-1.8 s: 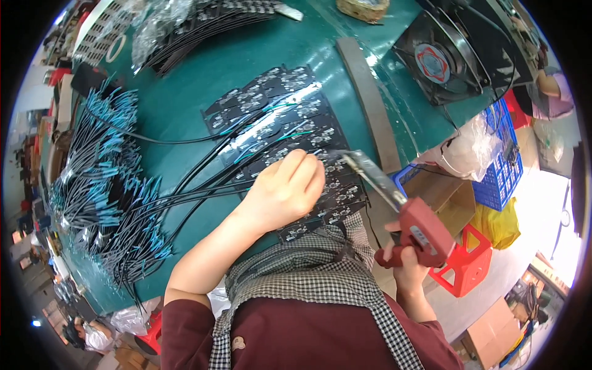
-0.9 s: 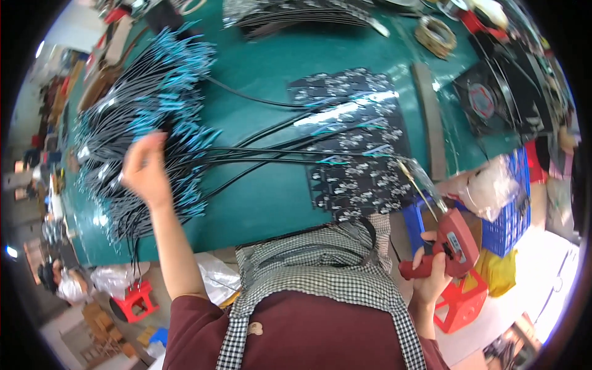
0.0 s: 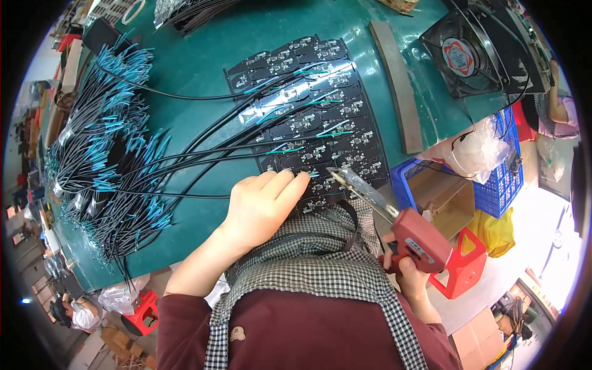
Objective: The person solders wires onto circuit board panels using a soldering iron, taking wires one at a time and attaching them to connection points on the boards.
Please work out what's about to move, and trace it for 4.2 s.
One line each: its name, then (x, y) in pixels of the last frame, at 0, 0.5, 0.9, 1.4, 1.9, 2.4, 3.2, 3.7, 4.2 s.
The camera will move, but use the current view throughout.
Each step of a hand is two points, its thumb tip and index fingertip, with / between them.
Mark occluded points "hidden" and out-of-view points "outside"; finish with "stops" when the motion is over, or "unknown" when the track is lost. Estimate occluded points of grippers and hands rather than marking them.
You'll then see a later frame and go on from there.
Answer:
red soldering gun: (413, 233) (404, 233) (399, 237) (411, 235) (404, 228) (396, 234) (410, 221) (423, 215) (427, 208)
left hand: (294, 188)/(298, 182) (291, 200)/(304, 183) (291, 200)/(304, 181) (293, 198)/(305, 182) (296, 183)/(305, 173) (296, 184)/(303, 171) (301, 175)/(297, 171) (137, 153)/(132, 146) (133, 157)/(129, 152)
right hand: (402, 263)/(401, 222) (395, 262)/(388, 228) (380, 264)/(384, 231) (397, 266)/(394, 223) (388, 261)/(390, 217) (371, 260)/(385, 222) (398, 243)/(397, 216) (411, 239)/(409, 212) (415, 233)/(416, 203)

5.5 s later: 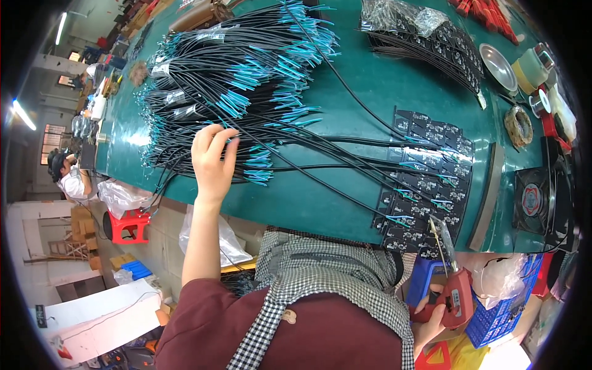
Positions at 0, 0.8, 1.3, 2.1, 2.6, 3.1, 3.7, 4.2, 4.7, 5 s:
red soldering gun: (458, 291) (461, 298) (466, 301) (427, 315) (424, 314) (414, 319) (420, 320) (415, 319) (421, 319) (437, 318)
black wire with blue leads: hidden (201, 175) (205, 171) (288, 203) (289, 204) (290, 203) (294, 205) (293, 205) stops
left hand: (241, 145)/(238, 140) (255, 175)/(252, 166) (231, 168)/(232, 164) (366, 243)/(390, 237) (368, 244)/(390, 239) (369, 241)/(391, 237) (374, 246)/(388, 245) (373, 246)/(386, 245) (370, 247)/(387, 246) (347, 225)/(361, 219)
right hand: (442, 303)/(449, 287) (444, 310)/(449, 292) (453, 313)/(460, 290) (410, 333)/(420, 303) (410, 329)/(413, 305) (389, 329)/(407, 306) (402, 335)/(413, 305) (394, 331)/(406, 306) (404, 333)/(413, 306) (423, 329)/(428, 307)

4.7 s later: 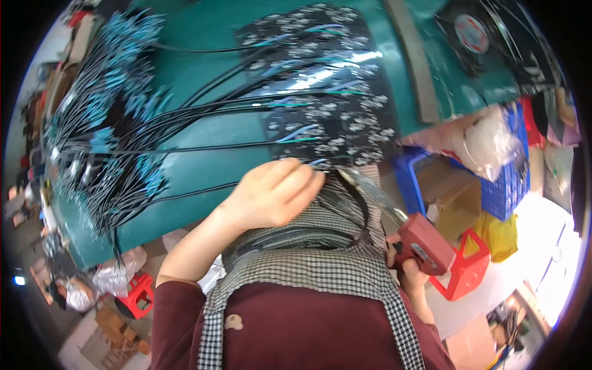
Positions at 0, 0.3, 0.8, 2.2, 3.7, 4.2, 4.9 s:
red soldering gun: (421, 239) (441, 229) (442, 226) (448, 220) (448, 212) (455, 214) (464, 211)
black wire with blue leads: (199, 191) (217, 186) stops
black wire with blue leads: hidden hidden (121, 183) (239, 165) (238, 164) (230, 172) (237, 162)
left hand: (306, 187)/(323, 176) (260, 178)/(265, 164) (134, 173)/(132, 167) (349, 150)/(366, 136) (356, 137)/(371, 126) (354, 146)/(367, 129) (174, 161)/(167, 152)
right hand: (407, 266)/(405, 227) (428, 252)/(424, 220) (430, 252)/(424, 215) (434, 250)/(429, 213) (434, 239)/(427, 206) (445, 238)/(439, 204) (452, 234)/(445, 204)

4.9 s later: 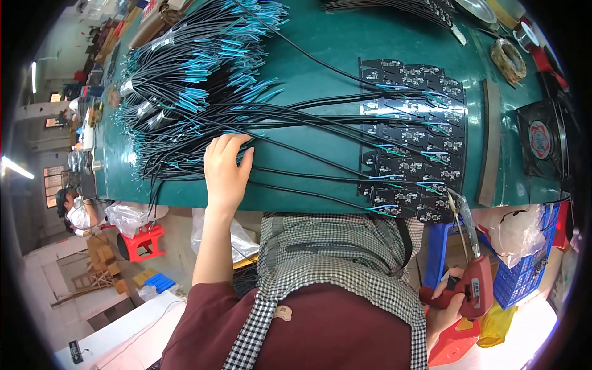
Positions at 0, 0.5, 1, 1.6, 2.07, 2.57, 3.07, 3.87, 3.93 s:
red soldering gun: (477, 279) (477, 282) (478, 283) (457, 296) (442, 299) stops
black wire with blue leads: hidden (193, 154) (210, 126) (351, 184) stops
left hand: (249, 149)/(247, 139) (242, 154)/(241, 145) (214, 124)/(211, 118) (406, 218)/(426, 210) (406, 217)/(427, 210) (410, 216)/(425, 208) (406, 222)/(421, 218) stops
right hand: (462, 295)/(464, 269) (464, 297)/(462, 273) (464, 299)/(474, 271) (442, 315)/(444, 282) (418, 309)/(432, 285) (435, 318)/(440, 283) (428, 318)/(436, 289) stops

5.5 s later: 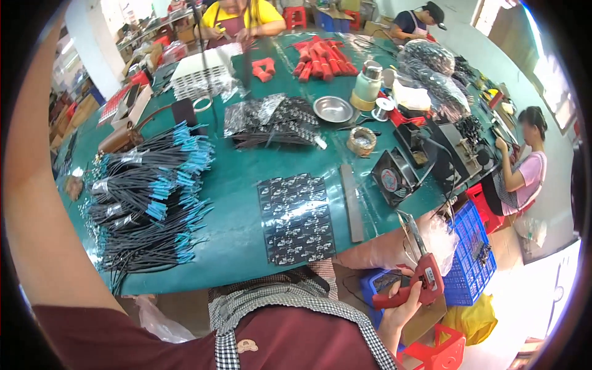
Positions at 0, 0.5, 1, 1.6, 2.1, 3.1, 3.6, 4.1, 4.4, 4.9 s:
red soldering gun: (426, 273) (438, 280) (436, 263) (399, 243) (322, 214) (300, 225) (303, 229) (306, 235) (307, 239) (317, 222)
black circuit board panel: hidden (268, 82) (272, 216) (286, 227) stops
black wire with blue leads: hidden hidden hidden (156, 243) (187, 233) (196, 234) (197, 233) (198, 235) (197, 237) (209, 231)
right hand: (421, 281)/(420, 269) (430, 286)/(434, 273) (430, 275)/(425, 261) (379, 259)/(387, 238) (297, 237)/(314, 216) (292, 238)/(296, 236) (293, 247)/(297, 232) (295, 248)/(303, 242) (294, 254)/(303, 248) (306, 233)/(315, 227)

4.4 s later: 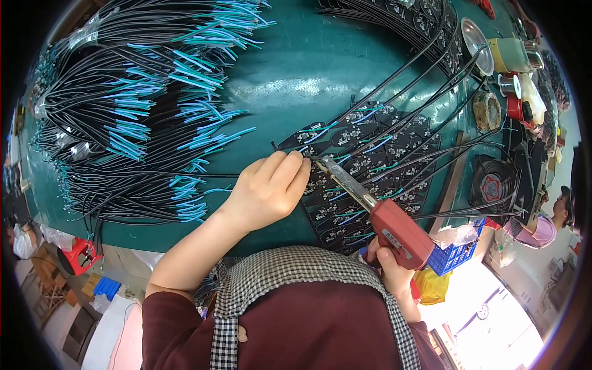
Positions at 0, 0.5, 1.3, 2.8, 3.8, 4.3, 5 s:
red soldering gun: (395, 226) (424, 222) (431, 201) (426, 216) (432, 220) (422, 211) (444, 233)
black wire with blue leads: (213, 175) (237, 174) stops
left hand: (292, 177)/(304, 161) (254, 144)/(259, 128) (333, 149)/(345, 131) (337, 158)/(349, 143) (323, 154)/(345, 137) (330, 154)/(349, 140) (319, 157)/(332, 139)
right hand: (378, 252)/(378, 223) (414, 247)/(409, 210) (418, 225)/(418, 194) (400, 240)/(411, 212) (414, 240)/(421, 211) (403, 232)/(414, 209) (428, 254)/(436, 220)

